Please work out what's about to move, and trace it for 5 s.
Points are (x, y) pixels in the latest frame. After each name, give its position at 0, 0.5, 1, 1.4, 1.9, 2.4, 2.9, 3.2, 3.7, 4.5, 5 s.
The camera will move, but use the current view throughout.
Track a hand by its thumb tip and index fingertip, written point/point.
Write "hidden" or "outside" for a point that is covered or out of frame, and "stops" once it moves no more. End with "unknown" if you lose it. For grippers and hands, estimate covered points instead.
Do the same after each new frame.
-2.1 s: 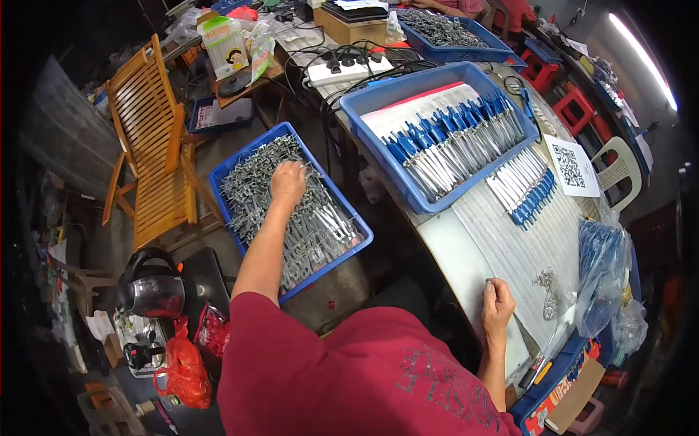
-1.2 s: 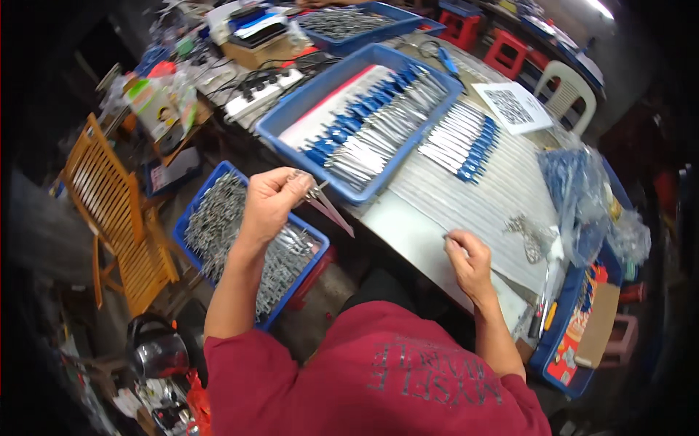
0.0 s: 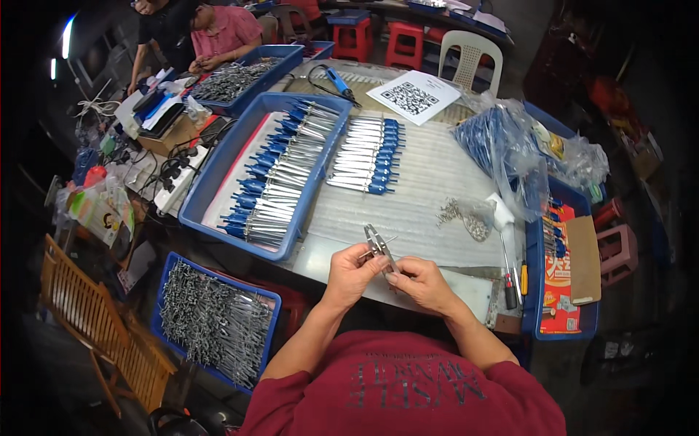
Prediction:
metal drawing compass legs: (381, 249) (385, 250) (385, 251) (385, 254) (386, 257) (387, 259) (393, 262) (387, 252) (397, 253) (396, 265) (394, 268)
right hand: (390, 279)/(389, 278) (391, 273)/(390, 280) (392, 275)/(397, 285) (390, 272)/(392, 288) (390, 273)/(393, 290) (401, 257)/(397, 258) (407, 248)/(400, 248) (407, 250)/(401, 245) (403, 255)/(399, 255) (406, 254)/(400, 261) (402, 257)/(403, 264)

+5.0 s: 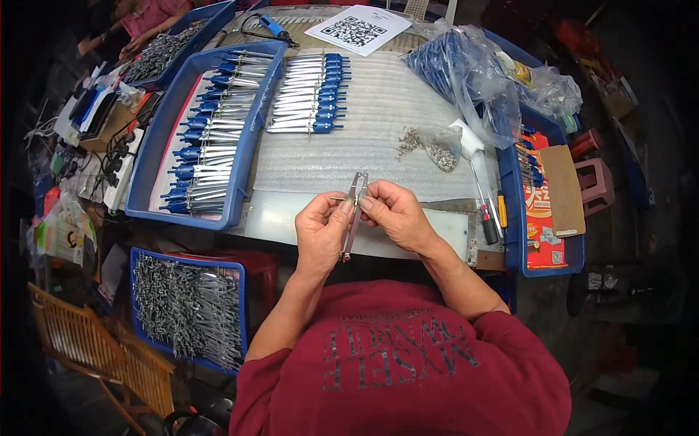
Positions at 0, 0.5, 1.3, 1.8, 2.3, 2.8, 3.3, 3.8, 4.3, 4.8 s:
metal drawing compass legs: (353, 215) (354, 219) (354, 219) (355, 220) (357, 221) (356, 222) (360, 228) (364, 208) stops
left hand: (348, 202)/(352, 199) (351, 205)/(354, 203) (351, 208)/(352, 206) (350, 207)/(352, 206) (353, 209)/(356, 209) (354, 211)/(356, 211) (361, 218)/(363, 219) (366, 218)/(359, 199) (360, 216)/(356, 199) (360, 219)/(356, 200)
right hand: (360, 201)/(363, 209) (361, 204)/(367, 213) (361, 206)/(368, 214) (364, 203)/(364, 209) (363, 206)/(368, 213) (373, 193)/(371, 195) (374, 194)/(375, 200) (380, 183)/(381, 190) (392, 177)/(383, 188) (398, 180)/(388, 191)

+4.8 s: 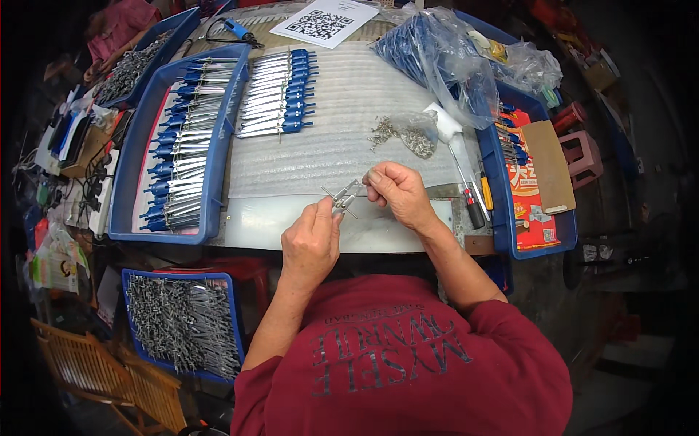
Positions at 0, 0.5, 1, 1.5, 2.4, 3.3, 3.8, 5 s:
metal drawing compass legs: (339, 204) (344, 228) (345, 237) (346, 211) (347, 204) (346, 208) (353, 201) (366, 232)
blue plastic compass cap: hidden hidden hidden hidden hidden (443, 94) (457, 116) (396, 226)
left hand: (337, 217)/(330, 199) (338, 235)/(347, 227) (338, 233)/(356, 238) (346, 221)/(338, 206) (338, 216)/(339, 203) (339, 219)/(339, 205) (344, 213)/(346, 197) (360, 239)/(361, 223)
right hand: (372, 173)/(364, 185) (369, 208)/(364, 197) (367, 213)/(371, 210) (365, 191)/(371, 199) (461, 91)/(460, 91) (443, 99)/(445, 97) (455, 126)/(453, 107) (403, 235)/(393, 214)

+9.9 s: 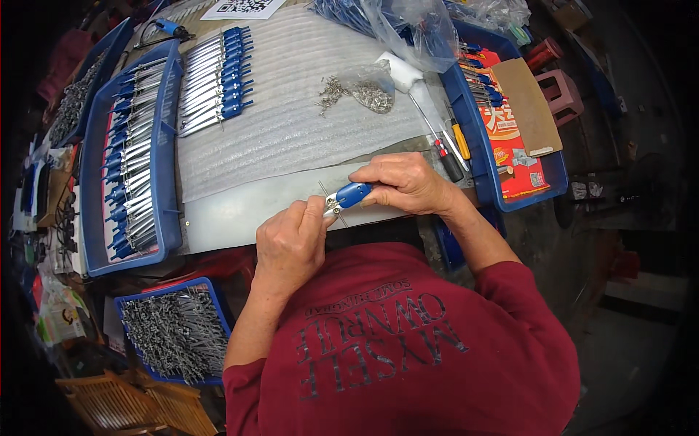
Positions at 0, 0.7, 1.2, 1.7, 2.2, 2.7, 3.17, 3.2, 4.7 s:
metal drawing compass legs: hidden (330, 203) (322, 194) (318, 190) stops
blue plastic compass cap: (353, 194) (353, 192) (345, 182) (339, 178) stops
right hand: (365, 204)/(355, 179) (363, 200)/(354, 177) (367, 191)/(357, 158) (377, 162)/(373, 150) (366, 129)/(364, 123) (334, 110)/(337, 108) (334, 107)/(338, 105) (335, 107)/(339, 105) (347, 166)/(351, 166)

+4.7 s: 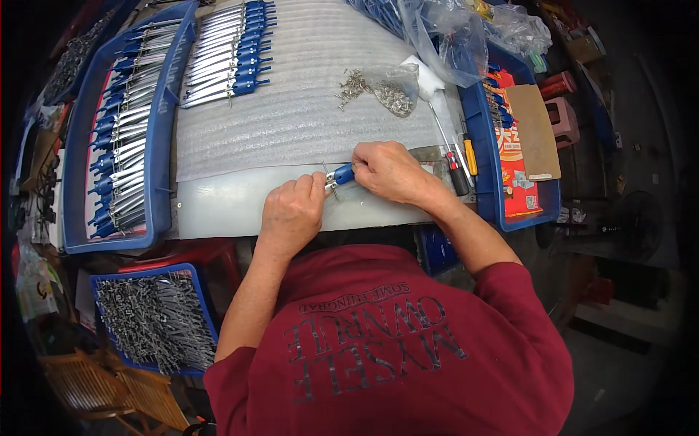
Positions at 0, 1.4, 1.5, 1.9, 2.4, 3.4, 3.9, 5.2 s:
right hand: (359, 165)/(363, 165) (357, 107)/(358, 105) (352, 104)/(352, 100) (355, 104)/(354, 102) (363, 116)/(366, 114) (367, 163)/(373, 162) (360, 170)/(366, 168) (354, 168)/(354, 158)

